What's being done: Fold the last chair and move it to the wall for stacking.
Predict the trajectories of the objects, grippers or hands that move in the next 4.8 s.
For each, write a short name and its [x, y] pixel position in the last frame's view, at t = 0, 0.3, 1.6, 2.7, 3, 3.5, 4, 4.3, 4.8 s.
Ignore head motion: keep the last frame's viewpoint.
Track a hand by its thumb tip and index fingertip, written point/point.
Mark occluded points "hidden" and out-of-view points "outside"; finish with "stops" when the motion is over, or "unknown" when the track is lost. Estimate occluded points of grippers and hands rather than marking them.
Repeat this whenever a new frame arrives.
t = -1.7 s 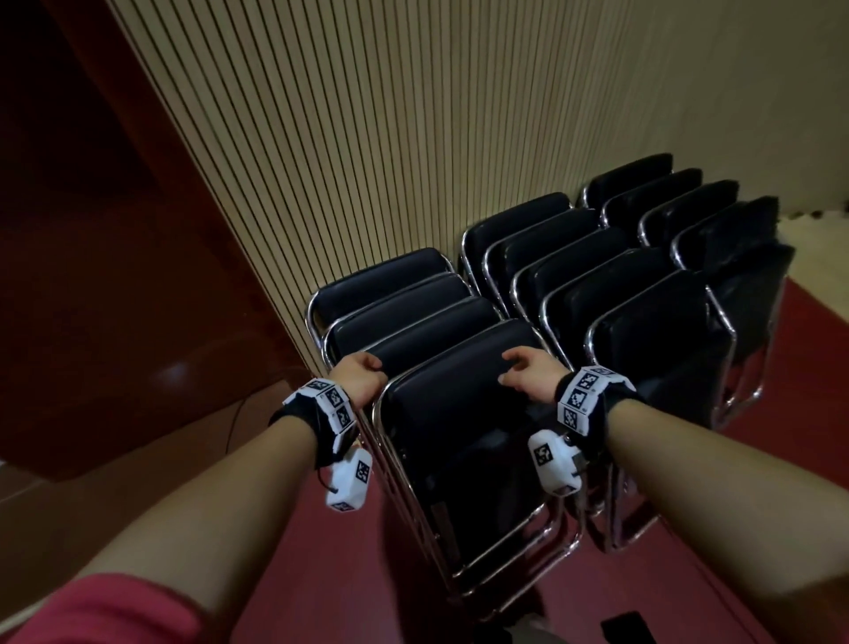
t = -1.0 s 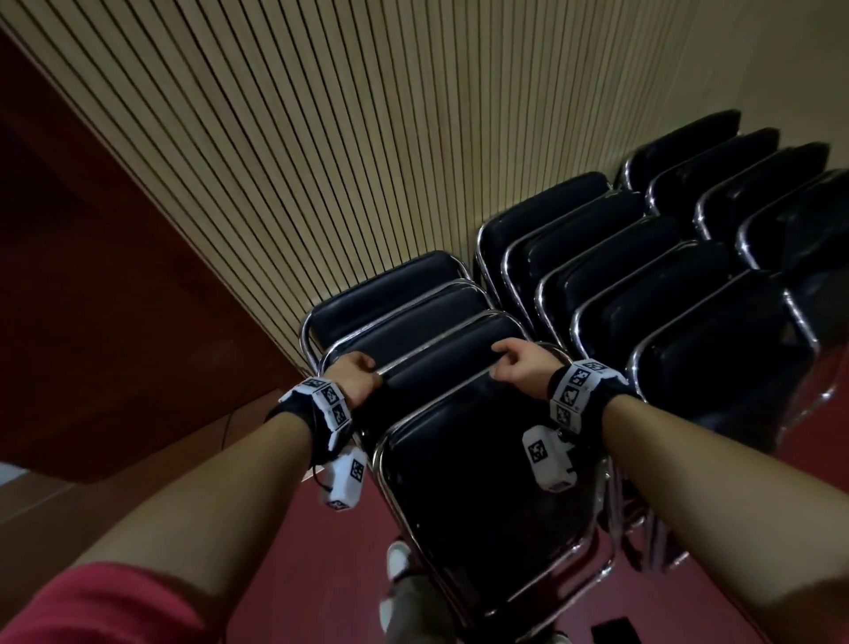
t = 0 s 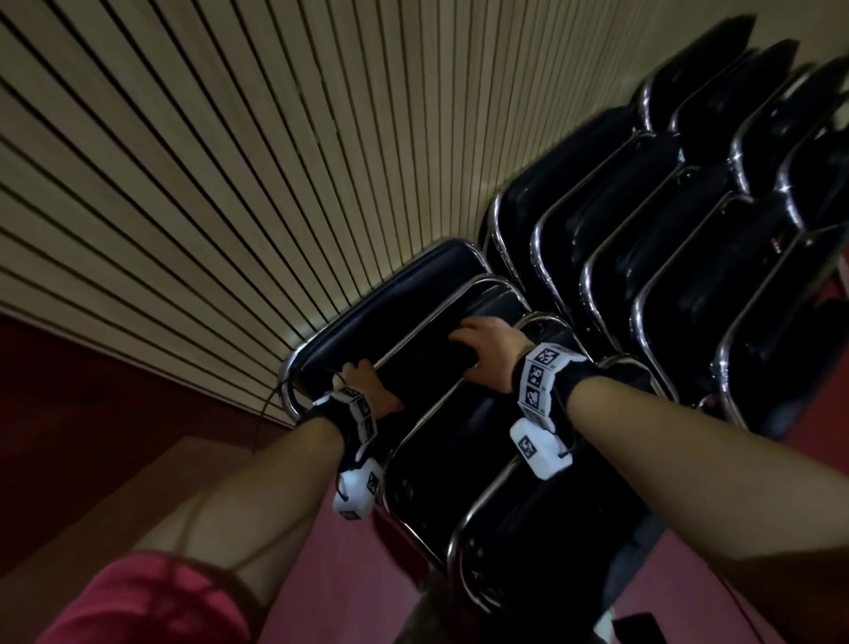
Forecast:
black folding chair with chrome frame: [557, 511] [557, 511] [557, 511] [547, 494] [565, 506] [547, 508] [538, 508] [556, 509] [556, 509]
black folding chair with chrome frame: [458, 445] [460, 433] [470, 429] [479, 407] [486, 418] [476, 426] [477, 421] stops
left hand: [403, 402]/[365, 368] [408, 405]/[371, 367] [405, 403]/[372, 364] [433, 507]/[395, 453] [429, 502]/[398, 459] [415, 519]/[387, 478] [417, 511]/[388, 472] [526, 606]/[493, 538] outside
right hand: [463, 375]/[449, 334] [475, 434]/[453, 390] [479, 442]/[456, 407] [518, 551]/[461, 467] [517, 548]/[494, 496] [503, 560]/[472, 510] [506, 556]/[487, 485] outside/[636, 558] outside

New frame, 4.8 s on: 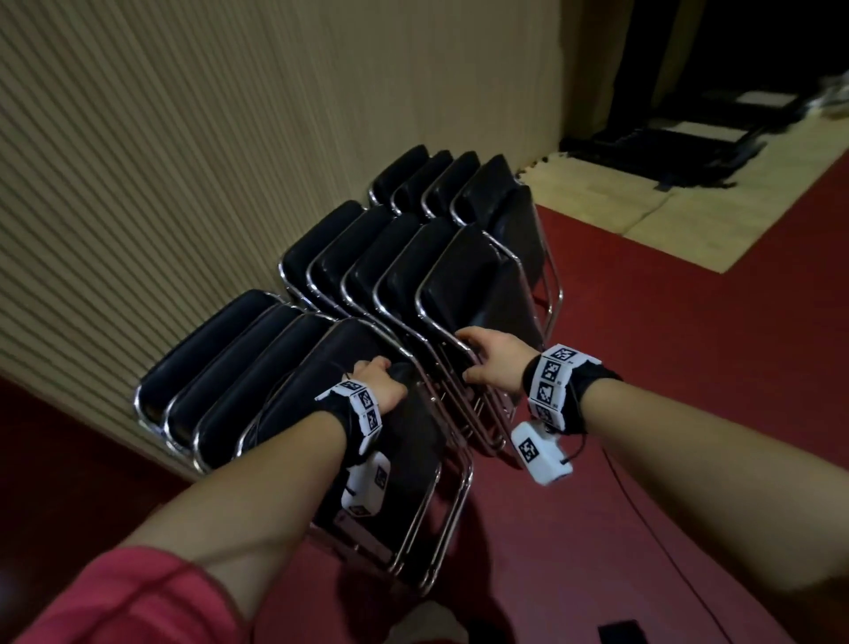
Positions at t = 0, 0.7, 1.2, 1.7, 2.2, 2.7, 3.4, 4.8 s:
left hand: [403, 391]/[387, 362] [445, 290]/[434, 282] [423, 269]/[406, 270] [419, 271]/[404, 278] [409, 267]/[399, 273] [368, 272]/[357, 278] [339, 261]/[307, 268] [334, 270]/[309, 270]
right hand: [465, 375]/[456, 333] [503, 271]/[497, 249] [465, 241]/[448, 230] [450, 239]/[427, 236] [437, 227]/[417, 226] [409, 234]/[390, 232] [377, 266]/[355, 262] [365, 265]/[347, 266]

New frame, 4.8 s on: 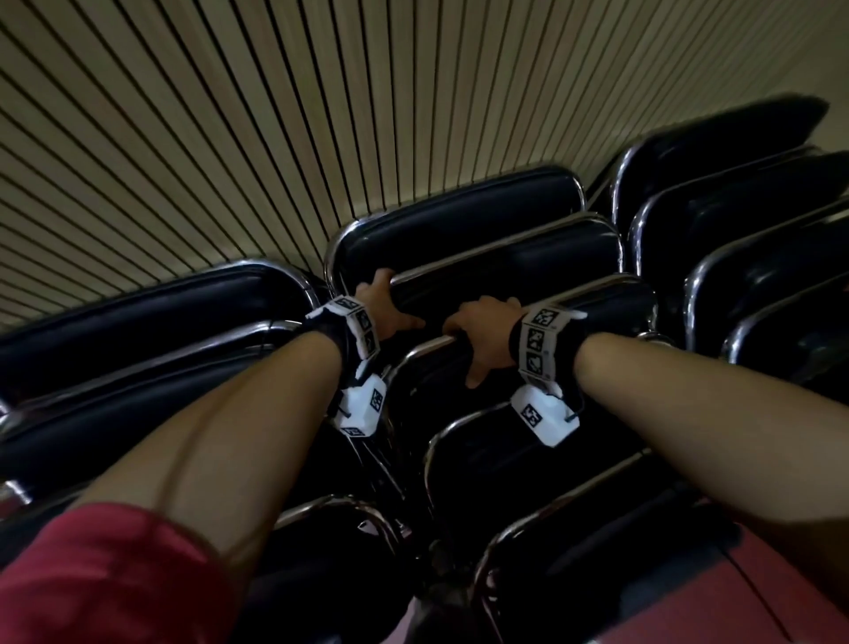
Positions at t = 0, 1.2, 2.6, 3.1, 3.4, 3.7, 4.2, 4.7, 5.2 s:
black folding chair with chrome frame: [604, 551] [571, 540] [567, 528] [572, 536] [568, 533] [538, 519] [544, 522] [531, 510] [531, 498]
black folding chair with chrome frame: [517, 458] [569, 412] [551, 411] [555, 422] [551, 415] [544, 409] [564, 405] [542, 407] [542, 407]
left hand: [421, 323]/[390, 277] [528, 483]/[482, 415] [494, 495]/[445, 421] [481, 510]/[461, 456] [476, 496]/[449, 425] [472, 487]/[443, 417] [560, 493]/[508, 444] [565, 579]/[528, 503] [558, 556]/[520, 481]
right hand: [469, 388]/[447, 337] [603, 548]/[574, 463] [608, 561]/[578, 484] [615, 574]/[578, 486] [603, 575]/[567, 484] [592, 558]/[563, 476] [601, 557]/[574, 459] [609, 536]/[589, 452] [598, 514]/[582, 432]

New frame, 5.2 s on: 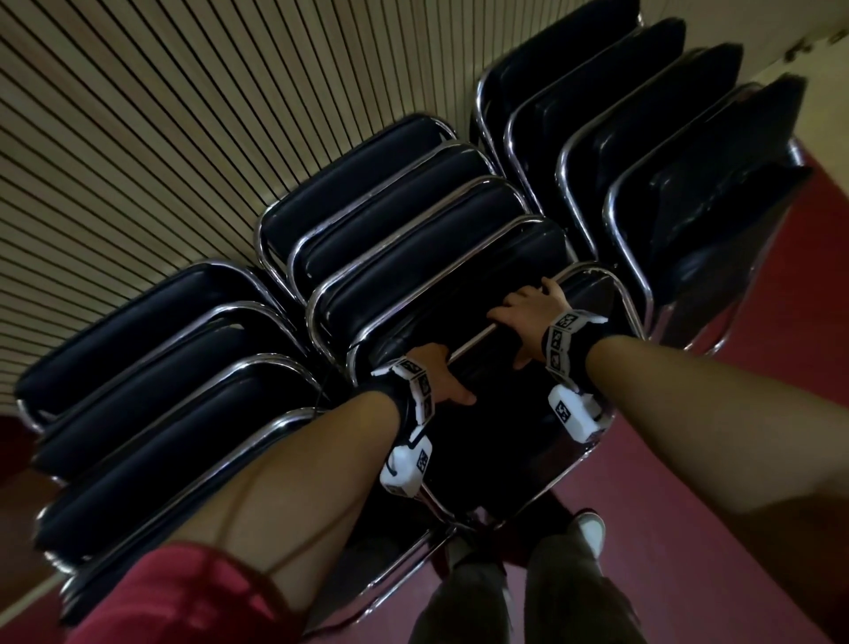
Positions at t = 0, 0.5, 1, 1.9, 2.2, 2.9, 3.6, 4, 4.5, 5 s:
black folding chair with chrome frame: [504, 405] [494, 413] [499, 420] [528, 399] stops
black folding chair with chrome frame: [643, 122] [643, 122] [643, 122] [643, 122] [643, 122] [643, 122] [643, 122] [643, 122] [643, 122] [658, 106]
left hand: [475, 401]/[446, 364] [379, 280]/[366, 263] [393, 300]/[378, 275] outside/[842, 79] outside outside outside [846, 90]/[844, 99] [723, 61]/[700, 67] [666, 86]/[627, 87]
right hand: [513, 368]/[487, 311] [512, 368]/[488, 313] [519, 365]/[501, 299] outside outside outside outside outside/[845, 3] [733, 5]/outside [634, 68]/[588, 62]

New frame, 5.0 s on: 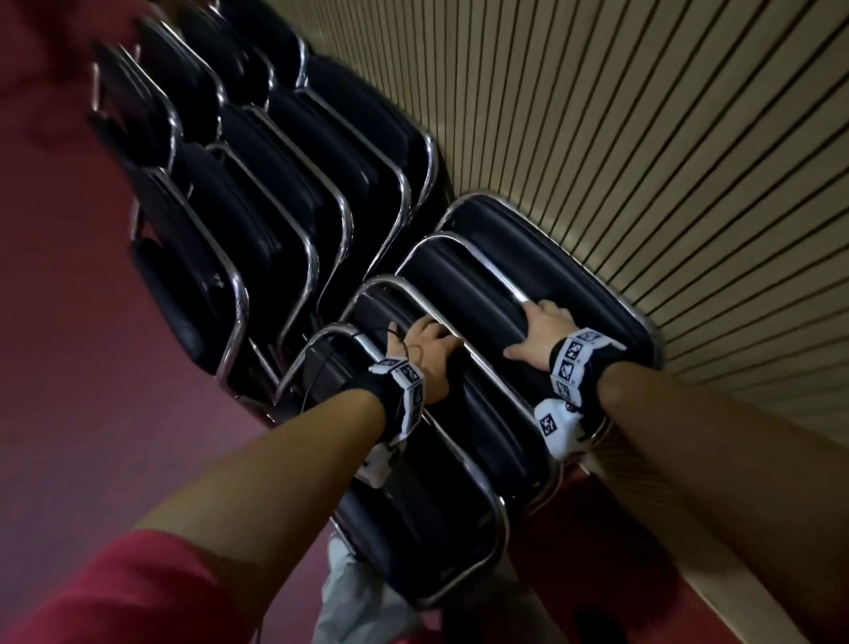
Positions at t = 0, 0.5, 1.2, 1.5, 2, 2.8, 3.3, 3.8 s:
black folding chair with chrome frame: [405, 485] [405, 485] [405, 485] [405, 485] [405, 485] [385, 456] stops
black folding chair with chrome frame: [464, 392] [460, 394] [465, 396] [461, 402] [459, 399] [440, 379] stops
black folding chair with chrome frame: [484, 312] [480, 311] [486, 314] [487, 318] [493, 322] [492, 336] stops
left hand: [452, 374]/[463, 338] [442, 383]/[466, 333] [438, 379]/[467, 329] [440, 375]/[456, 356] [442, 366]/[462, 341] [344, 401]/[369, 347] [345, 386]/[366, 368] [342, 398]/[367, 369]
right hand: [503, 354]/[528, 310] [494, 348]/[529, 306] [497, 343]/[521, 305] [499, 341]/[520, 306] [510, 337]/[531, 303] [392, 484]/[440, 419] [410, 482]/[443, 438] [402, 480]/[450, 441]

